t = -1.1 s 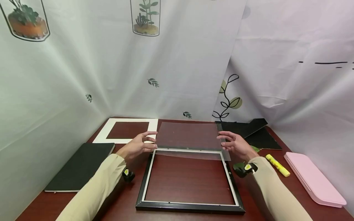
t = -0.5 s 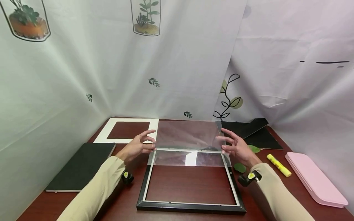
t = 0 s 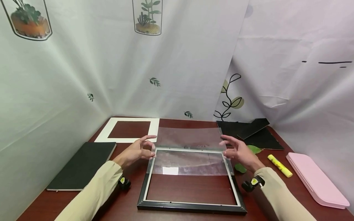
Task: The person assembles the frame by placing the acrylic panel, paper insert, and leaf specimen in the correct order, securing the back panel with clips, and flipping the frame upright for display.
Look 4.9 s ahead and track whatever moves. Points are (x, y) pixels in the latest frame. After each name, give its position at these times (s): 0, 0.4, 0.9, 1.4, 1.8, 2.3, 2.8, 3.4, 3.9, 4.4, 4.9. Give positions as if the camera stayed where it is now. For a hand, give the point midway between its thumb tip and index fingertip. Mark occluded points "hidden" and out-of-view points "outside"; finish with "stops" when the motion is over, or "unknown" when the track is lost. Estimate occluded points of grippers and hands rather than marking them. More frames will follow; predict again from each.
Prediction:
clear acrylic panel: (190, 150) (191, 154) (192, 161) (192, 166) (192, 168) (191, 172) (193, 170) (192, 171) (192, 172) (191, 174) (191, 175)
left hand: (152, 146) (151, 149) (151, 153) (150, 158) (151, 159) stops
right hand: (221, 145) (222, 150) (223, 156) (225, 159) (225, 161) (224, 165) (225, 164) (226, 165) (225, 167) (222, 168) (221, 174)

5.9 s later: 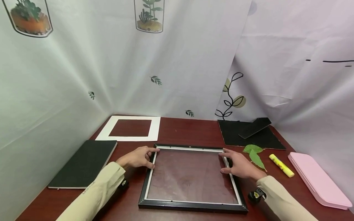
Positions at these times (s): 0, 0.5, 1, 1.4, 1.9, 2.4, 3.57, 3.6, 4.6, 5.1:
white paper mat insert: (130, 128) (130, 128) (130, 128) (130, 128) (130, 128) (131, 130) (131, 129) (131, 129) (150, 119) (173, 125)
left hand: (153, 161) (154, 160) (155, 157) (146, 143) (134, 136) (138, 139) (145, 139) (145, 139) (166, 132) (188, 143)
right hand: (219, 164) (218, 166) (218, 163) (217, 158) (212, 154) (214, 154) (214, 155) (215, 155) (206, 146) (197, 133)

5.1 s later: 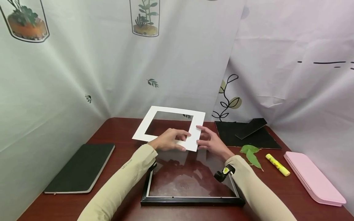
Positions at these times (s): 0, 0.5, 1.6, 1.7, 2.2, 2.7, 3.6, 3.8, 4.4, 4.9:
clear acrylic panel: (190, 171) (190, 171) (190, 171) (190, 171) (190, 171) (190, 171) (190, 171) (189, 169) (185, 158) (184, 152)
black picture frame: (190, 171) (190, 171) (190, 171) (190, 171) (190, 171) (190, 171) (190, 171) (189, 170) (185, 159) (184, 153)
white paper mat insert: (170, 126) (179, 127) (193, 133) (193, 137) (192, 160) (190, 168) (190, 170) (189, 169) (185, 158) (184, 152)
left hand: (185, 144) (176, 146) (158, 136) (156, 139) (153, 161) (150, 163) (152, 165) (151, 163) (150, 153) (150, 147)
right hand: (194, 135) (205, 135) (222, 140) (223, 142) (223, 158) (221, 163) (217, 172) (217, 169) (215, 159) (212, 152)

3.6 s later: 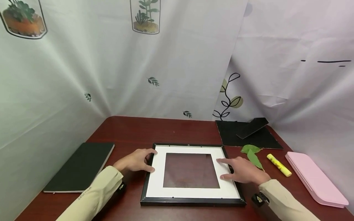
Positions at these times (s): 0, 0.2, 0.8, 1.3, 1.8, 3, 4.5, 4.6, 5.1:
clear acrylic panel: (190, 170) (189, 169) (185, 158) (184, 151) stops
black picture frame: (190, 171) (189, 170) (185, 159) (184, 152) stops
white paper mat insert: (190, 170) (189, 169) (185, 158) (184, 151) stops
broad green leaf: (251, 149) (251, 149) (251, 149) (251, 149) (251, 149) (251, 149) (251, 152) (250, 152) (248, 134)
left hand: (152, 165) (151, 163) (150, 153) (150, 146) stops
right hand: (217, 172) (218, 170) (215, 159) (213, 152) (230, 139) (245, 130) (257, 152) (257, 153) (250, 141)

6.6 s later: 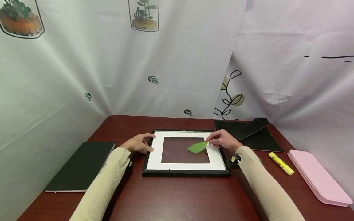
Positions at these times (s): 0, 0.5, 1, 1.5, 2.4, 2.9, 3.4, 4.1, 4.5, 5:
broad green leaf: (197, 147) (188, 146) (176, 144) stops
small dark green leaf: (243, 164) (243, 164) (243, 164) (243, 164) (243, 164) (243, 164) (243, 164) (242, 165) (239, 164) (218, 153)
right hand: (206, 143) (197, 144) (184, 144) (183, 143) (196, 139) (229, 141) (251, 163) (252, 166) (249, 162) (227, 152)

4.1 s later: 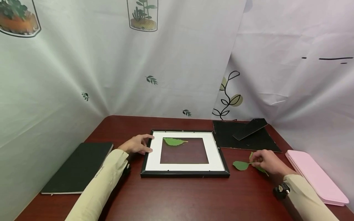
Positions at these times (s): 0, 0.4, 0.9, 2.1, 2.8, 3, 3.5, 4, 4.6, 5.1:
small dark green leaf: (241, 166) (238, 165) (217, 154) (172, 154) stops
long narrow green leaf: (260, 169) (260, 169) (260, 169) (260, 169) (260, 169) (260, 169) (260, 169) (255, 161) (248, 159) (241, 164)
right hand: (251, 167) (247, 162) (226, 153) (178, 153) (199, 147) (213, 148) (250, 155) (266, 176) (261, 169) (255, 167)

